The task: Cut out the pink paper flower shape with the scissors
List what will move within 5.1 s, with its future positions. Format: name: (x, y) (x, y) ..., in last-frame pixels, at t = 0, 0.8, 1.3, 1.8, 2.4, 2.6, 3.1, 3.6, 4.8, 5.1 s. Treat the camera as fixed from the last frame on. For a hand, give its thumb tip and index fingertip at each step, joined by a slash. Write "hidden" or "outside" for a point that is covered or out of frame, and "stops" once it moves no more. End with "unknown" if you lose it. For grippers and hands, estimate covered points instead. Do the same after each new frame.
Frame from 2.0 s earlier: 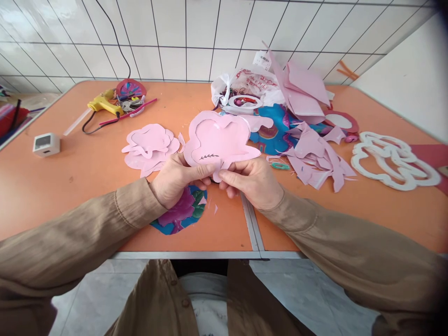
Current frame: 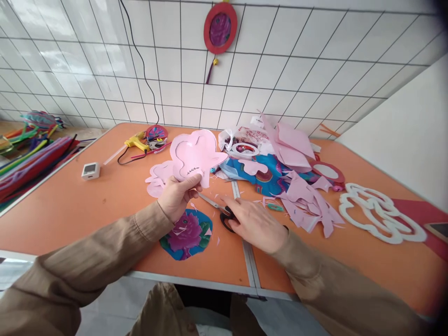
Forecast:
pink paper flower cutout with black marking: (195, 156) (203, 128) (212, 128) (214, 134) (216, 134) (216, 133) (212, 130) (215, 131) stops
black-handled scissors: (221, 210) (244, 191) (237, 189) (241, 185) (237, 189) (236, 192) (235, 198) (237, 191) stops
left hand: (207, 173)/(201, 178) (210, 148)/(205, 159) (219, 147)/(215, 158) (221, 151)/(217, 160) (221, 150)/(217, 161) (222, 150)/(217, 161) (221, 147)/(215, 158) (224, 146)/(222, 151) (223, 149)/(224, 153) (222, 150)/(223, 155)
right hand: (234, 217)/(219, 201) (262, 202)/(230, 199) (244, 205)/(227, 199) (251, 191)/(234, 195) (241, 198)/(227, 196) (233, 200)/(224, 198) (230, 207)/(227, 201) (232, 201)/(229, 198) (229, 197)/(229, 184) (230, 197)/(228, 185)

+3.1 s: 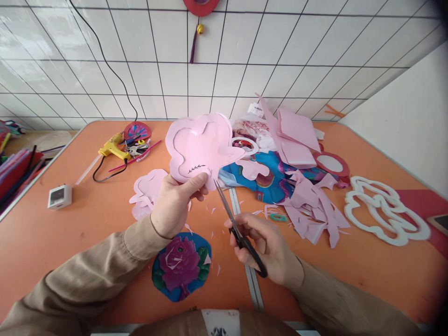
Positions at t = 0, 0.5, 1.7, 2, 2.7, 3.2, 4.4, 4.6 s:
pink paper flower cutout with black marking: (200, 147) (205, 151) (206, 154) (205, 154) (206, 153) (204, 151) (220, 160) (220, 160)
black-handled scissors: (236, 229) (238, 221) stops
left hand: (214, 173)/(208, 184) (219, 176)/(217, 176) (217, 178)/(220, 179) (216, 179)/(218, 181) (219, 179)/(219, 175) (218, 177)/(214, 175) (225, 188)/(220, 196) (225, 189)/(220, 196)
right hand: (231, 247)/(226, 228) (232, 242)/(228, 226) (229, 231)/(227, 213) (229, 230)/(226, 213) (231, 239)/(227, 223) (233, 241)/(230, 229) (229, 241)/(225, 225) (228, 240)/(224, 224)

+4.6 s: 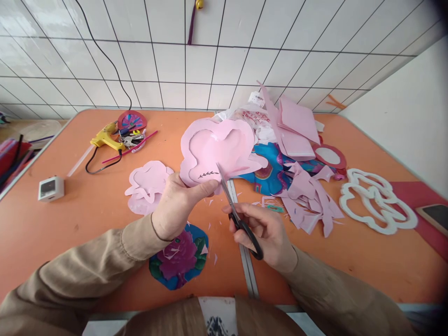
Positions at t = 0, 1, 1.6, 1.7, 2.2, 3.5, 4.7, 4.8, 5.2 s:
pink paper flower cutout with black marking: (218, 150) (221, 151) (225, 152) (225, 151) (231, 152) hidden (230, 175) stops
black-handled scissors: (234, 211) (235, 212) (238, 212) (238, 212) (241, 214) (245, 218) (253, 222) stops
right hand: (225, 231)/(221, 216) (234, 230)/(223, 216) (239, 232)/(225, 219) (240, 232)/(225, 219) (243, 235)/(228, 221) (245, 244)/(232, 225) (257, 252)/(240, 225) (257, 254)/(241, 227) (262, 256)/(244, 230)

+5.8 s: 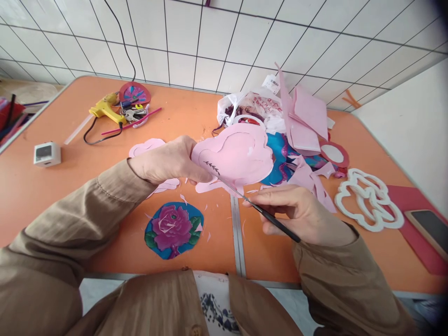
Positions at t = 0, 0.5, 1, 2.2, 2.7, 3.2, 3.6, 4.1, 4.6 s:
pink paper flower cutout with black marking: (234, 156) (234, 158) (234, 162) (212, 98) (220, 101) (226, 106) (229, 115) (247, 111) (245, 116)
black-handled scissors: (253, 204) (253, 204) (254, 205) (253, 181) (220, 191) (220, 199) stops
left hand: (209, 181)/(201, 184) (210, 182)/(204, 186) (212, 184)/(201, 188) (214, 140)/(208, 135) (219, 142)/(214, 142) (230, 154)/(222, 157) (237, 157)/(227, 169) (231, 157)/(226, 158) (227, 152)/(223, 156)
right hand: (254, 230)/(244, 215) (254, 231)/(239, 208) (255, 231)/(242, 210) (240, 182)/(240, 173) (224, 201)/(223, 192) (219, 168)/(215, 159) (221, 162)/(228, 169) (232, 157)/(239, 170) (234, 155)/(245, 163)

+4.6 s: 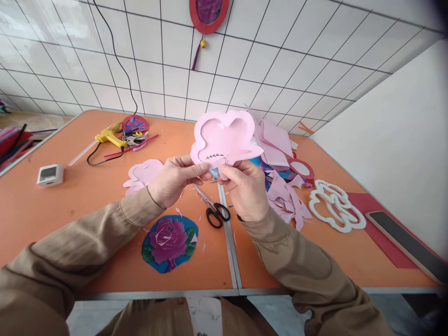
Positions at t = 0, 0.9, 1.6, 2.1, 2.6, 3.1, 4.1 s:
pink paper flower cutout with black marking: (224, 140) (223, 141) (226, 139) (221, 140) (221, 140) (219, 141) (208, 147)
left hand: (214, 164)/(212, 168) (214, 162)/(210, 169) (214, 161)/(206, 172) (203, 164)/(206, 164) (203, 164)/(205, 164) (202, 159)/(205, 162) (196, 158)/(200, 160)
right hand: (219, 167)/(228, 173) (218, 168)/(225, 175) (218, 168)/(223, 176) (216, 169)/(220, 176) (215, 169)/(220, 173) (226, 164)/(220, 175) (215, 219)/(209, 210)

